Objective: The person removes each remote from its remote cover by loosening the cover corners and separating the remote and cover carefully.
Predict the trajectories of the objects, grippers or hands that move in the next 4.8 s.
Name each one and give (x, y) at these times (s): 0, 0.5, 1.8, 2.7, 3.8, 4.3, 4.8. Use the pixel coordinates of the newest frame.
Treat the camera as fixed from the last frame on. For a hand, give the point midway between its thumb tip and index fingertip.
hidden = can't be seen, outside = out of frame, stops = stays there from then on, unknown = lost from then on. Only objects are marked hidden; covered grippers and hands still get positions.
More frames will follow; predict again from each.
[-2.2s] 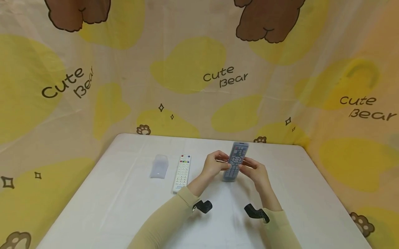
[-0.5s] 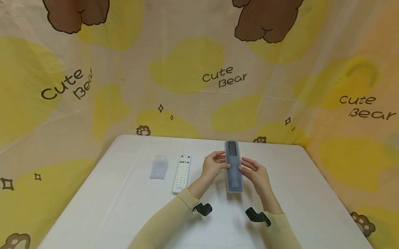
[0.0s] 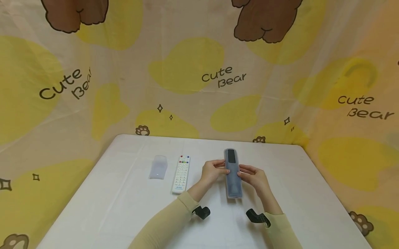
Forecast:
left hand: (226, 166) (224, 170) (223, 174) (222, 168) (223, 161) (224, 158) (225, 154)

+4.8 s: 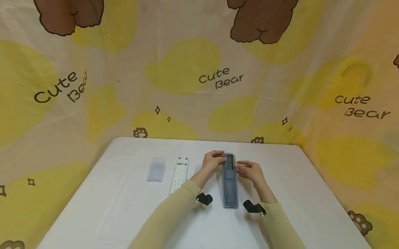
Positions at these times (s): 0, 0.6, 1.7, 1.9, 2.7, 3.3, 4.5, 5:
right hand: (235, 164) (236, 156) (236, 154) (236, 154) (237, 154) stops

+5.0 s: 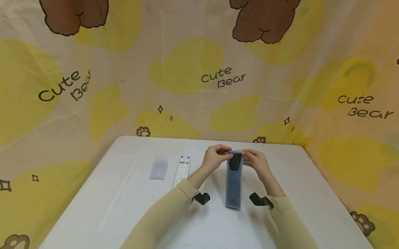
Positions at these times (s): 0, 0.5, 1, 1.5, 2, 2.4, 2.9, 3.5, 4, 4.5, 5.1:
left hand: (229, 153) (231, 152) (231, 152) (229, 151) (229, 148) (230, 147) (231, 148) (231, 150) (232, 155) (231, 159) (231, 162)
right hand: (240, 152) (240, 151) (240, 150) (240, 150) (241, 148) (241, 147) (242, 149) (243, 151) (245, 157) (245, 159) (245, 163)

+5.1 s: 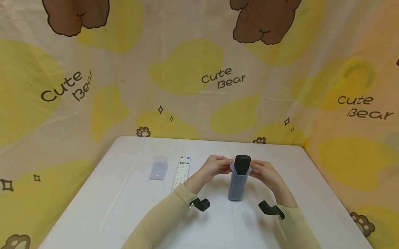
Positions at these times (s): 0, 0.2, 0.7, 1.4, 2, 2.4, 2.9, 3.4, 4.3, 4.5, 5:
translucent silicone remote cover: (238, 181) (238, 182) (238, 184) (238, 185) (238, 186) (237, 187) (237, 188) stops
left hand: (231, 162) (230, 164) (230, 168) (229, 173) (229, 176) (229, 178) (228, 180) (228, 181) (227, 184) (227, 185) (226, 188)
right hand: (245, 163) (245, 164) (244, 168) (246, 174) (246, 177) (245, 179) (245, 181) (243, 183) (242, 186) (242, 186) (242, 190)

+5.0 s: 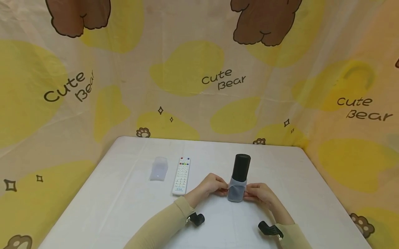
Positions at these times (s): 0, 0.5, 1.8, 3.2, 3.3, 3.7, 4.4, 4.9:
right hand: (242, 190) (241, 192) (241, 191) (248, 167) (248, 166) (248, 161) (242, 159) (243, 159)

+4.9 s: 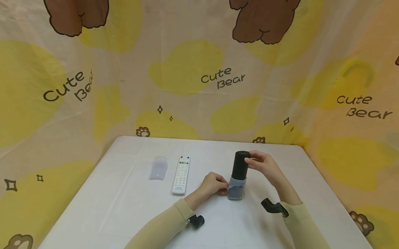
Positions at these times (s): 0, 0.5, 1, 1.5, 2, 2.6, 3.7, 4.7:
black remote control: (239, 174) (241, 173) (241, 171) (241, 170) (241, 169) (241, 168) stops
translucent silicone remote cover: (236, 189) (236, 188) (234, 185) (233, 184) (233, 182) (231, 180) (230, 177) (229, 175)
left hand: (227, 187) (226, 186) (225, 183) (223, 183) (222, 181) (221, 178) (219, 175) (218, 174)
right hand: (243, 158) (245, 157) (248, 155) (250, 155) (251, 154) stops

